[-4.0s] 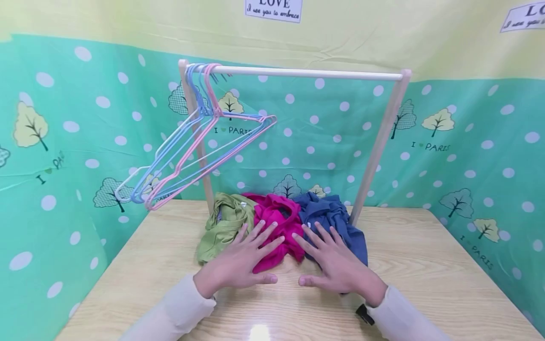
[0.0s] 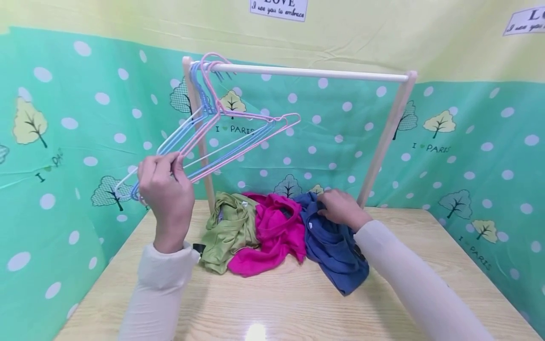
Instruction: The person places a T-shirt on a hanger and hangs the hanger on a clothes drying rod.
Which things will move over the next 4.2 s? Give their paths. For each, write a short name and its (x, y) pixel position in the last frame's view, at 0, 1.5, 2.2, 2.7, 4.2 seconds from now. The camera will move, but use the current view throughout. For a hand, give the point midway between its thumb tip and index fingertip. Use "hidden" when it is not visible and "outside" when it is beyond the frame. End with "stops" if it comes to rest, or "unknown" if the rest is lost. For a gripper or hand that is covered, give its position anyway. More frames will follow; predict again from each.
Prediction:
pink wire hanger: (223, 130) (265, 152) (263, 176) (262, 174) (285, 177)
left hand: (174, 152) (212, 168) (212, 180) (208, 180) (236, 190)
right hand: (316, 211) (327, 186) (321, 202) (325, 188) (341, 179)

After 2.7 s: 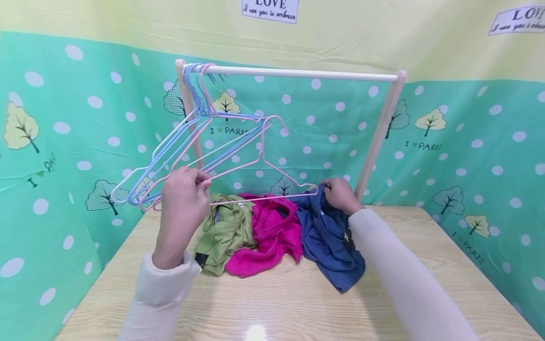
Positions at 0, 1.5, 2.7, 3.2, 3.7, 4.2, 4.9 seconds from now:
pink wire hanger: (257, 174) (280, 177) (279, 177) (278, 178) (276, 178) (267, 175) (271, 173)
left hand: (203, 181) (231, 191) (232, 191) (229, 193) (227, 192) (219, 188) (219, 187)
right hand: (320, 187) (335, 178) (336, 172) (335, 176) (321, 187) (322, 182) (316, 179)

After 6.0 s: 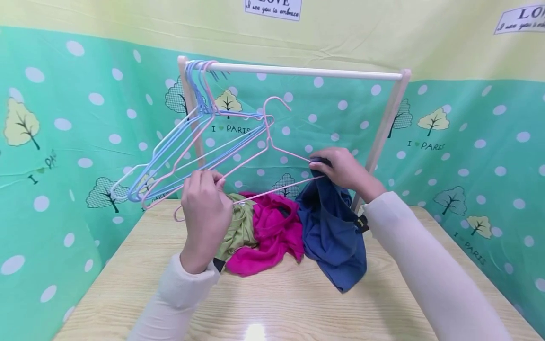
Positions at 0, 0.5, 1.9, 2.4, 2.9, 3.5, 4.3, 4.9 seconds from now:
pink wire hanger: (269, 162) (265, 162) (281, 157) (281, 161) (271, 158) stops
dark blue T-shirt: (331, 230) (331, 227) (329, 221) (325, 219) (327, 218) (326, 220) (322, 225) (323, 217)
left hand: (216, 179) (212, 179) (228, 181) (230, 182) (219, 179) stops
right hand: (307, 163) (326, 161) (302, 150) (287, 145) (298, 149) (301, 146) (292, 165) (299, 151)

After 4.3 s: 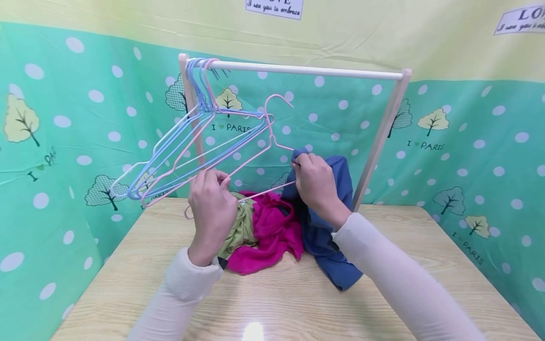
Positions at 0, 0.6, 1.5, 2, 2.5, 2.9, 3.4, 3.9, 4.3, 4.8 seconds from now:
pink wire hanger: (273, 161) (272, 158) (282, 162) (281, 163) (278, 165) (279, 162) (301, 144) (319, 148) (325, 148) (322, 156)
dark blue T-shirt: (322, 224) (323, 216) (321, 215) (321, 216) (320, 216) (319, 216) (316, 210) (311, 206) (310, 204) (304, 205)
left hand: (223, 180) (222, 178) (239, 173) (288, 207) (298, 214) (297, 218) (279, 202) (259, 190) (248, 185) (234, 179)
right hand: (293, 164) (299, 150) (295, 154) (295, 154) (292, 157) (294, 154) (315, 139) (328, 144) (338, 144) (332, 155)

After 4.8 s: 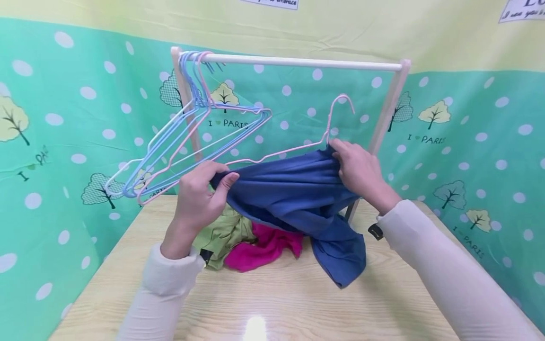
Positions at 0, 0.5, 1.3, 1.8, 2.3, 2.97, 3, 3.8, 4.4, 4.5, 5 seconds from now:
pink wire hanger: (320, 152) (320, 158) (322, 168) (313, 170) (322, 162) (328, 156) (328, 156) (328, 163) (320, 163) (318, 163) (324, 163)
dark blue T-shirt: (302, 202) (301, 204) (298, 210) (295, 211) (293, 201) (282, 189) (282, 189) (262, 203) (263, 215) stops
left hand: (229, 176) (232, 183) (239, 194) (233, 171) (224, 169) (201, 172) (197, 171) (168, 160) (193, 163) (206, 167) (204, 169)
right hand: (331, 151) (331, 158) (329, 169) (324, 171) (330, 167) (340, 163) (340, 163) (342, 165) (329, 167) stops

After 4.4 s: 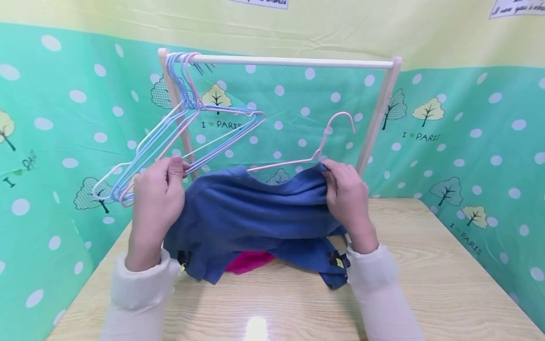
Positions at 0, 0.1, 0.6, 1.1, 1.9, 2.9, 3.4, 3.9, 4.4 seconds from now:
pink wire hanger: (313, 163) (310, 163) (316, 163) (312, 169) (303, 170) (277, 150) (269, 143) (254, 122) (259, 125)
dark blue T-shirt: (255, 216) (256, 216) (258, 213) (263, 220) (268, 220) (260, 211) (261, 206) (262, 193) (263, 196)
left hand: (183, 165) (197, 169) (195, 171) (202, 182) (220, 183) (178, 163) (172, 161) (165, 158) (170, 158)
right hand: (322, 166) (321, 166) (323, 165) (321, 168) (311, 169) (330, 175) (348, 167) (316, 193) (322, 188)

